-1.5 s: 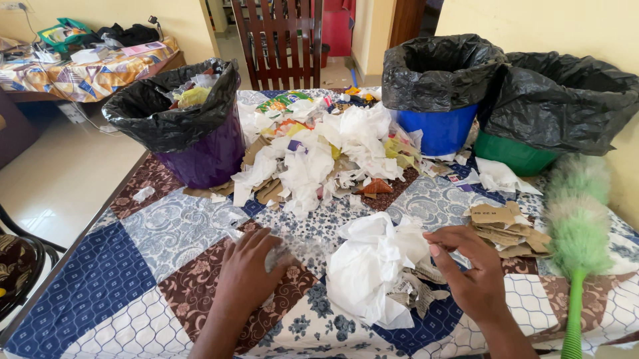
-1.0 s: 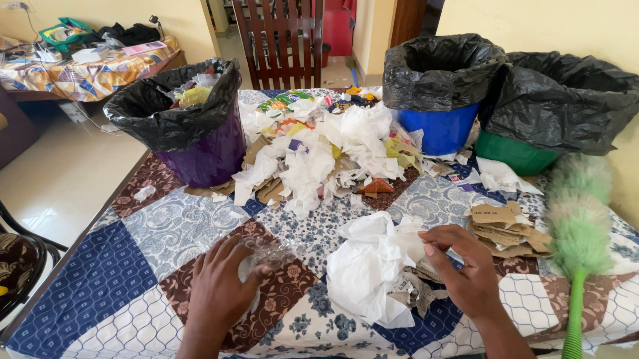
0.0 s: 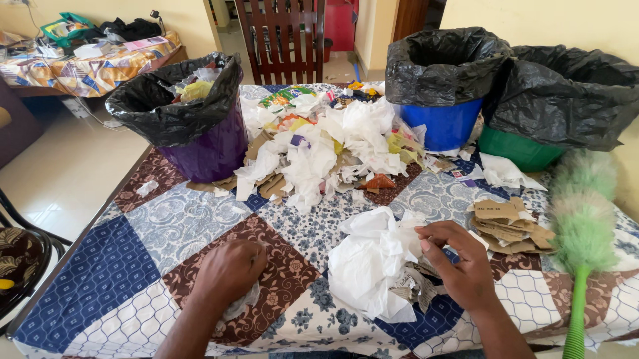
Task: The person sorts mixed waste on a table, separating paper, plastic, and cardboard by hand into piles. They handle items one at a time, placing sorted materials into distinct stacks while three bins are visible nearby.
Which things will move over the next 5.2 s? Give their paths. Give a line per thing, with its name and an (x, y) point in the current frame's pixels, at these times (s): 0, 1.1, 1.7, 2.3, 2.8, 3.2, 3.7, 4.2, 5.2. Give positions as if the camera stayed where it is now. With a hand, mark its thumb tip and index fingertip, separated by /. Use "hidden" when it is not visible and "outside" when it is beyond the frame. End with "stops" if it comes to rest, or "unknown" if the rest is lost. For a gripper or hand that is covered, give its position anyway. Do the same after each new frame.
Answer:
clear plastic bag: (240, 291) (235, 271) stops
small white tissue scrap: (303, 200) (303, 200) hidden hidden (305, 204) (311, 204) (346, 197) (389, 226) hidden
left hand: (262, 251)/(253, 267) (268, 239)/(277, 222) (327, 227)/(318, 203) (392, 274)/(383, 243) (389, 271)/(377, 244) (387, 271)/(377, 246) (381, 261)/(373, 240) (383, 262)/(372, 222) (408, 300)/(404, 234)
right hand: (424, 246)/(420, 236) (432, 245)/(427, 234) (428, 225)/(421, 214) (312, 213)/(286, 203) (327, 202)/(306, 203) (319, 212)/(319, 208) (366, 199)/(339, 187) (396, 241)/(383, 214) (436, 228)/(420, 220)

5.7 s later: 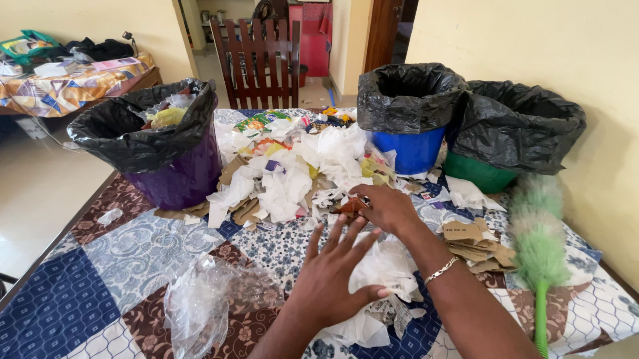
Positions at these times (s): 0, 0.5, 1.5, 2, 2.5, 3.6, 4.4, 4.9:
orange and white wrapper: (350, 205) (359, 190) (359, 190) (455, 188) (477, 223) (484, 226) stops
torn white paper scrap: hidden hidden hidden hidden hidden hidden (361, 191) (380, 176)
left hand: (390, 292)/(374, 233) (384, 304)/(387, 270) (383, 302)/(384, 273) (383, 302)/(385, 273) (384, 294)/(386, 268) (386, 300)/(388, 272) (385, 300)/(384, 273) (384, 299)/(383, 274)
right hand: (361, 210)/(354, 192) (369, 188)/(366, 185) (373, 192)/(375, 186) (467, 213)/(461, 203) (488, 238)/(489, 214) (373, 212)/(356, 190) (371, 203)/(361, 188) (378, 176)/(376, 166)

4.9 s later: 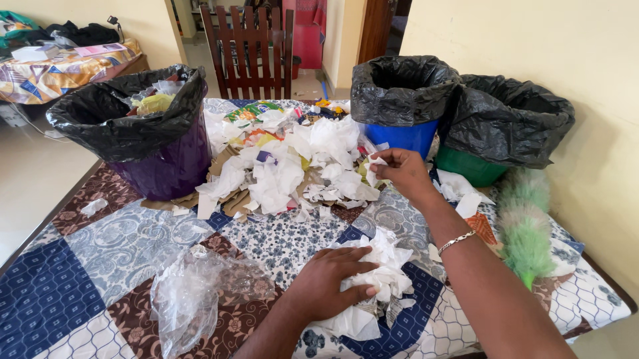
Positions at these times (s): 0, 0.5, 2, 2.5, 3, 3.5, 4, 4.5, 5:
torn white paper scrap: (374, 170) (367, 237) hidden hidden hidden hidden hidden hidden hidden
white tissue with red mark: (345, 182) (345, 182) (343, 182) (362, 171) (351, 240) (359, 251) (363, 254) hidden hidden
left hand: (376, 291)/(375, 266) (352, 262)/(351, 242) (363, 282)/(357, 278) (352, 260)/(345, 234) (333, 241)/(338, 219) (336, 272)/(351, 259) (356, 270)/(363, 243) (359, 277)/(364, 263) (309, 216)/(306, 192)
right hand: (372, 169)/(370, 159) (366, 252)/(360, 226) (362, 198)/(359, 190) (383, 173)/(377, 166) (382, 224)/(360, 214) (395, 265)/(376, 255) (394, 272)/(378, 242) (378, 222)/(366, 199) (337, 217)/(322, 206)

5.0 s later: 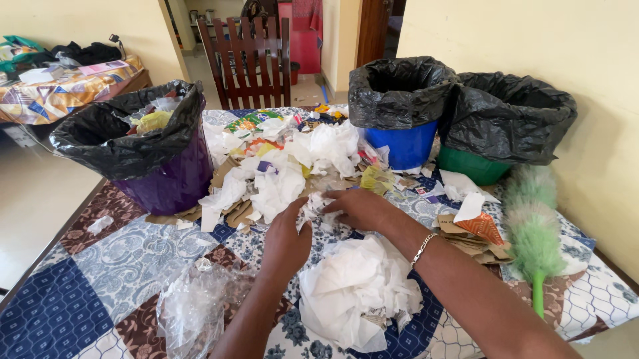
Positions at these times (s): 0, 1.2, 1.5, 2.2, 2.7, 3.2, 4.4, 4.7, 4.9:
bunch of white paper shreds: (316, 208) (368, 220) (364, 252) hidden hidden hidden hidden hidden hidden
left hand: (308, 223)/(305, 199) (320, 230)/(325, 221) (351, 276)/(350, 270) (315, 230)/(322, 214) (302, 234)/(306, 217) (294, 233)/(299, 230) (346, 277)/(351, 271) (321, 231)/(323, 223) (319, 234)/(324, 223)
right hand: (337, 223)/(323, 212) (383, 226)/(363, 209) (389, 278)/(378, 265) (369, 218)/(337, 218) (353, 237)/(339, 237) (356, 221)/(349, 217) (402, 234)/(382, 225) (389, 216)/(367, 198) (388, 222)/(369, 211)

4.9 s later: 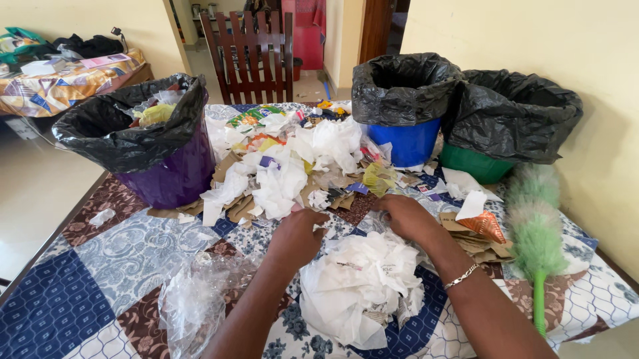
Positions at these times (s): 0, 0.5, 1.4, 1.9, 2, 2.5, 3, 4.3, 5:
small crumpled white paper: (318, 199) (318, 199) (318, 199) (324, 196) (322, 194) (331, 214) (345, 241) hidden hidden
left hand: (322, 230)/(326, 219) (324, 231)/(326, 230) (343, 266)/(338, 260) (318, 207)/(328, 188) (312, 209)/(328, 196) (314, 212)/(318, 207) (347, 250)/(349, 240) (278, 218)/(279, 207) (275, 193)/(281, 182)
right hand: (390, 218)/(372, 207) (389, 216)/(381, 207) (394, 250)/(379, 237) (406, 217)/(399, 204) (406, 217)/(400, 203) (405, 220)/(402, 206) (406, 220)/(402, 204) (400, 228)/(395, 214) (401, 226)/(396, 214)

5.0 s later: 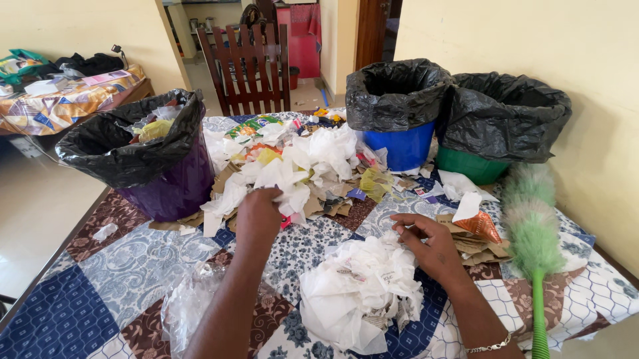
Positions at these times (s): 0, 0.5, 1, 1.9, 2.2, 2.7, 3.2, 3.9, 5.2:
heap of white tissue and newspaper: (359, 292) (359, 292) (359, 292) (359, 292) (359, 292) (373, 293) (374, 287) (364, 289) (369, 294)
large white tissue sheet: (280, 182) (252, 163) (306, 189) (368, 240) (362, 253) (371, 260) (377, 255) hidden hidden
left hand: (273, 202)/(278, 191) (255, 167)/(254, 157) (296, 196)/(298, 183) (329, 252)/(338, 245) (345, 262)/(336, 263) (355, 289)/(370, 269) (367, 295)/(361, 247) (373, 323)/(366, 276) (365, 296)/(360, 262)
right hand: (398, 230)/(392, 218) (402, 230)/(394, 218) (367, 217)/(364, 184) (407, 247)/(386, 235) (399, 257)/(386, 252) (387, 263)/(378, 250) (412, 245)/(392, 235) (367, 282)/(362, 260) (364, 276)/(351, 250)

